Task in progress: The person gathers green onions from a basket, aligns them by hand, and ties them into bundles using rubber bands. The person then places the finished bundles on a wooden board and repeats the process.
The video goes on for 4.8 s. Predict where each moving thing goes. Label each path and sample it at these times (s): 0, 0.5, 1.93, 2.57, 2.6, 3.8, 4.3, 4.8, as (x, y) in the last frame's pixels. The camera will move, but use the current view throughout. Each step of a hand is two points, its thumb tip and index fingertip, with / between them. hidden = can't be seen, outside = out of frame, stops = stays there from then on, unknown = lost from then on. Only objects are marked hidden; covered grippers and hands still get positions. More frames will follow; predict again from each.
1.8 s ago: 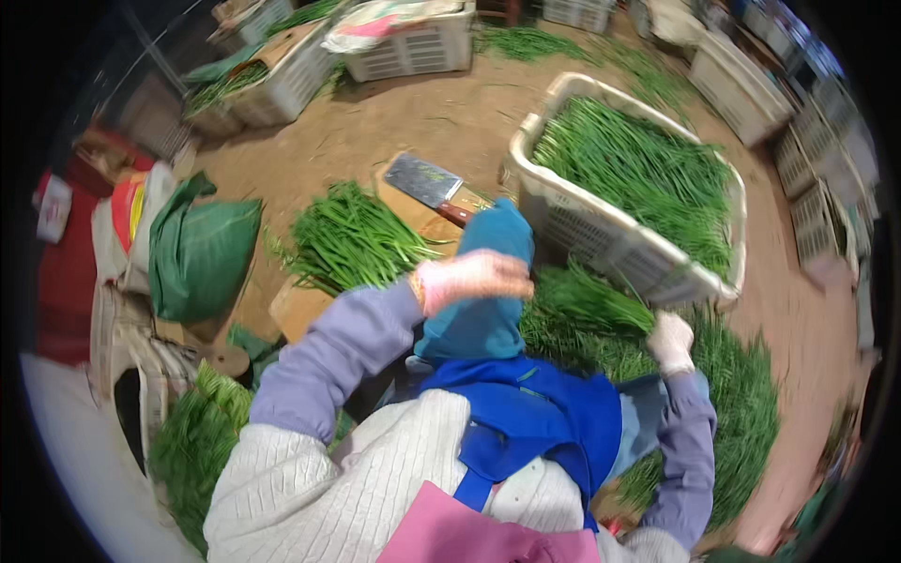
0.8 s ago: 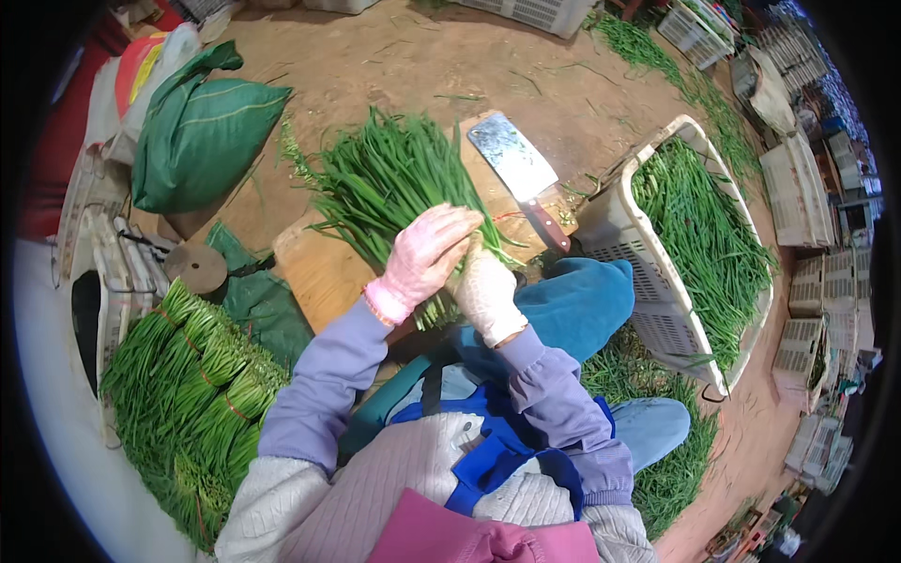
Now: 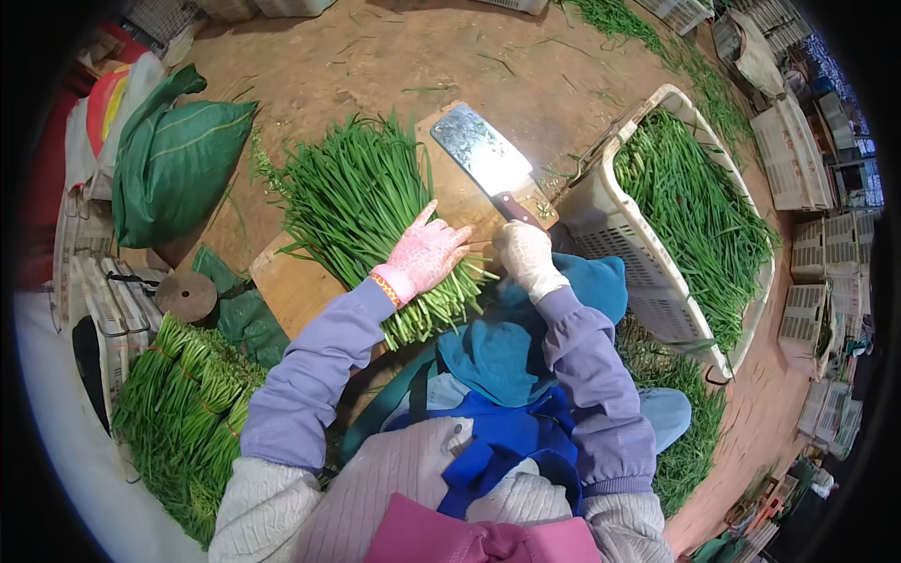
large bundle of green onions: (373, 222) (375, 224) (391, 224) (385, 222) (384, 222) (375, 218) (369, 217) (376, 221)
handful of green onions: hidden hidden hidden hidden hidden (463, 223) (467, 202) (675, 154)
left hand: (466, 250)/(469, 232) (456, 240)/(464, 225) (413, 257)/(442, 241) (418, 271)/(443, 260) (417, 273)/(443, 262) (429, 271)/(453, 259) stops
right hand: (494, 245)/(500, 244) (513, 228)/(501, 227) (469, 254)/(473, 247) (463, 270)/(473, 264) (469, 267)/(479, 262) (470, 269)/(482, 268) (487, 262)/(489, 253) (664, 181)/(651, 175)

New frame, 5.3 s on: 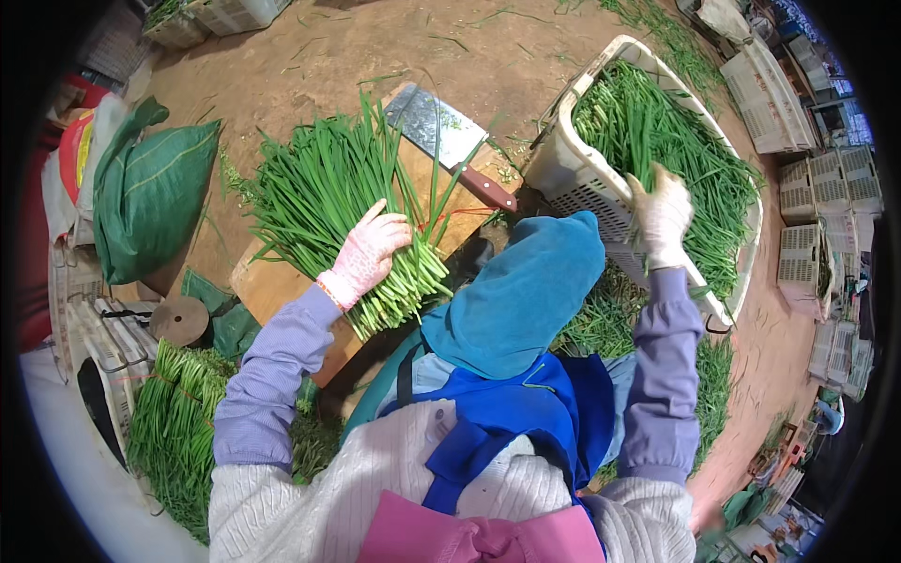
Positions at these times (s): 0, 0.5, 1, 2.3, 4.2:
large bundle of green onions: (345, 211) (337, 213) (334, 214) (339, 214) (328, 220)
handful of green onions: (645, 148) (655, 190) stops
red tie band: (458, 215) (458, 215) (458, 215) (425, 235) (328, 296)
left hand: (384, 251)/(404, 240) (381, 256)/(404, 245) (384, 253)/(402, 244) (423, 239)/(420, 232) (342, 295)/(340, 290)
right hand: (620, 182)/(642, 180) (434, 207)/(435, 205) (671, 192)/(683, 185) (443, 231)/(437, 233) (343, 286)/(341, 283)

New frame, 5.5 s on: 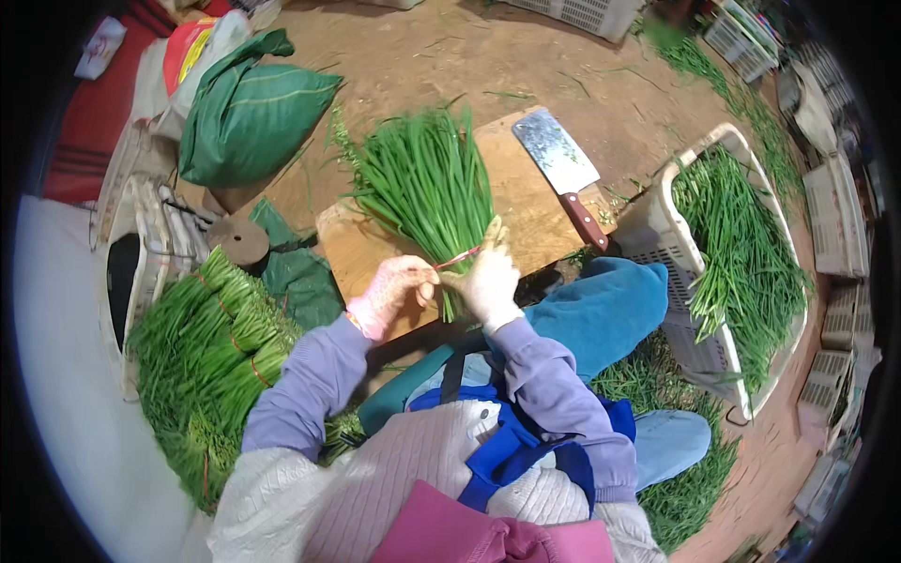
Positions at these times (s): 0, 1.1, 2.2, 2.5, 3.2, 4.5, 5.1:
large bundle of green onions: (434, 197) (447, 229) (425, 170) (440, 194) (426, 194) (453, 200) (443, 196)
cleaver with wooden handle: (560, 165) (560, 165) (560, 165) (560, 165) (560, 165) (553, 164) (557, 228)
red tie band: (455, 260) hidden (470, 249) (474, 238) (496, 215) (500, 209) (497, 165)
left hand: (429, 274)/(432, 282) (466, 291)/(463, 251) (478, 261)/(489, 251) (466, 283)/(464, 273) (492, 233)/(494, 252) (506, 326)/(519, 272) (516, 231)/(521, 192)
right hand: (445, 277)/(497, 217) (518, 218)/(487, 221) (496, 233)/(483, 242) (548, 244)/(552, 257) (505, 214)/(511, 175) (569, 223)/(581, 199) (557, 306)/(566, 289)

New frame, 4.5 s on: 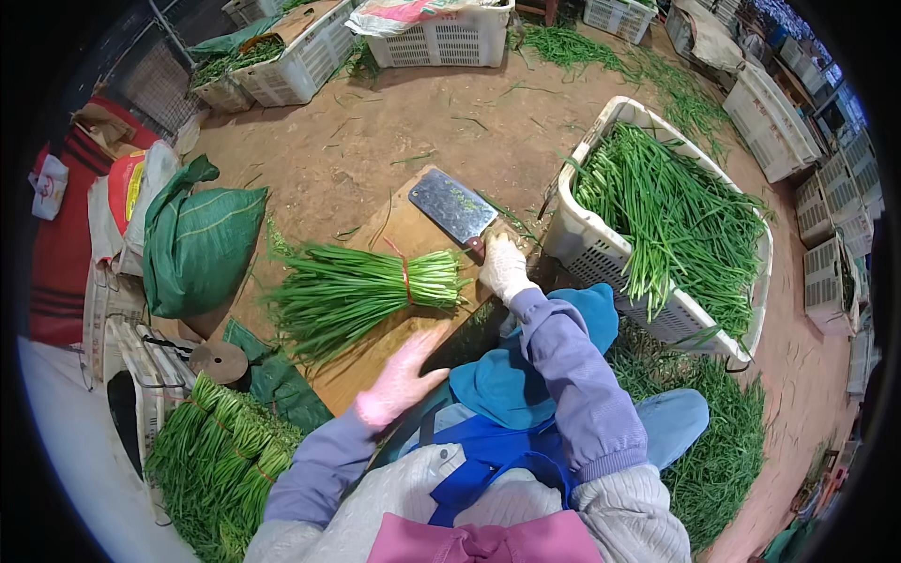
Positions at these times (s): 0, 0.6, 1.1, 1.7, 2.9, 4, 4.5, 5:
large bundle of green onions: (363, 286) (361, 282) (363, 282) (365, 283) (413, 366) (403, 356) (377, 348) (339, 281)
cleaver with wooden handle: (458, 213) (467, 274) (464, 276) (478, 230) (479, 252) stops
red tie band: (405, 279) (397, 238) (396, 244) hidden (421, 323) (405, 314) (370, 291) (261, 231)
left hand: (448, 377)/(443, 327) (440, 288)/(431, 252) (436, 291)/(430, 253) (416, 296)/(404, 222) (391, 289)/(433, 279) (364, 282)/(411, 267) (329, 263)/(373, 248) (241, 229)/(279, 219)
right hand: (487, 261)/(491, 234) (486, 344)/(494, 324) (475, 335)/(483, 323) (483, 286)/(503, 262) (485, 258)/(491, 236) (495, 237)/(494, 214) (628, 190)/(627, 191) (417, 374)/(389, 351)

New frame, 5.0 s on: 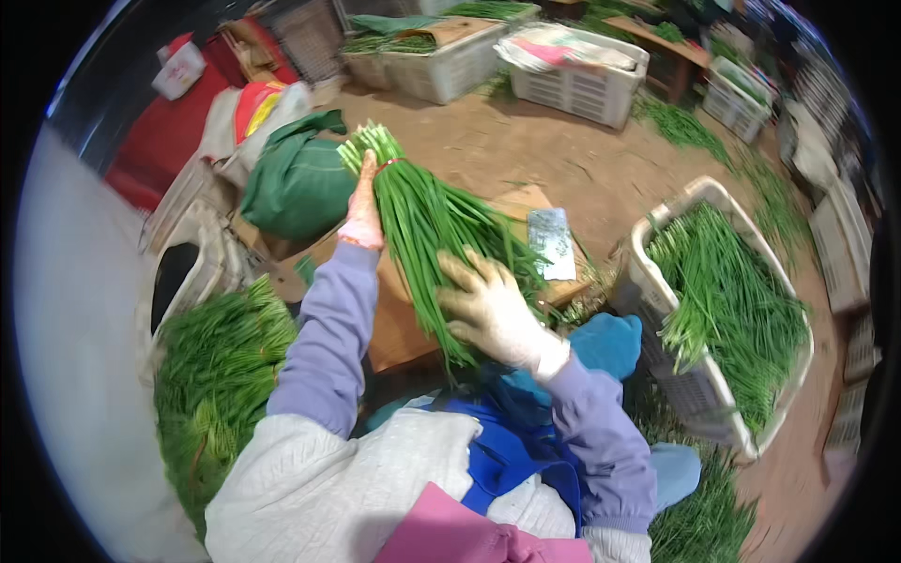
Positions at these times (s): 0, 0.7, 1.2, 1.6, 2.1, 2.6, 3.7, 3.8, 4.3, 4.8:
large bundle of green onions: (429, 232) (258, 293) (144, 397) (183, 408) hidden hidden hidden hidden hidden hidden
red tie band: hidden hidden hidden hidden hidden hidden outside outside (581, 193) (472, 276)
left hand: (375, 155)/(405, 163) (231, 254)/(195, 228) (171, 390)/(149, 368) (205, 416)/(193, 393) (264, 320)/(263, 304) (505, 216)/(521, 209) (544, 272)/(557, 264) (590, 317)/(603, 323) (553, 236)/(563, 240) (453, 278)/(452, 272)
right hand: (464, 317)/(451, 286) (532, 296)/(542, 297) (546, 302)/(553, 304) (558, 305)/(562, 301) (642, 379)/(649, 363) outside outside outside (655, 297)/(665, 280) (689, 311)/(719, 329)

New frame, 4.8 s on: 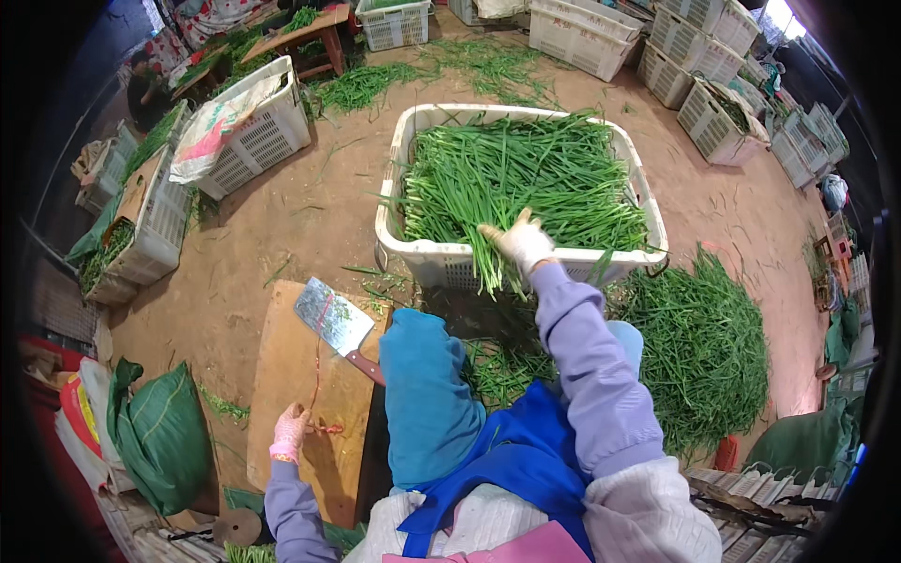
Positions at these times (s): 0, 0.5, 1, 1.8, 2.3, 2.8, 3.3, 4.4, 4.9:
handful of green onions: (474, 225) (530, 236) (474, 332) (431, 321) (426, 312) (421, 310) (414, 319) (345, 317) (238, 242)
red tie band: (315, 394) (317, 420) stops
left hand: (307, 412)/(302, 408) (415, 354)/(427, 324) (488, 319)/(497, 286) (455, 305)/(457, 291) (438, 285)/(445, 282) (413, 282)/(424, 270) (401, 289)/(410, 266) (361, 297)/(347, 266) (301, 289)/(286, 259)
right hand: (484, 235)/(524, 215) (523, 287)/(520, 271) (524, 423)/(502, 423) (515, 364)/(525, 339) (514, 416)/(512, 392) (559, 399)/(556, 377) (608, 330)/(598, 312) (568, 338)/(595, 300) (282, 329)/(284, 292)

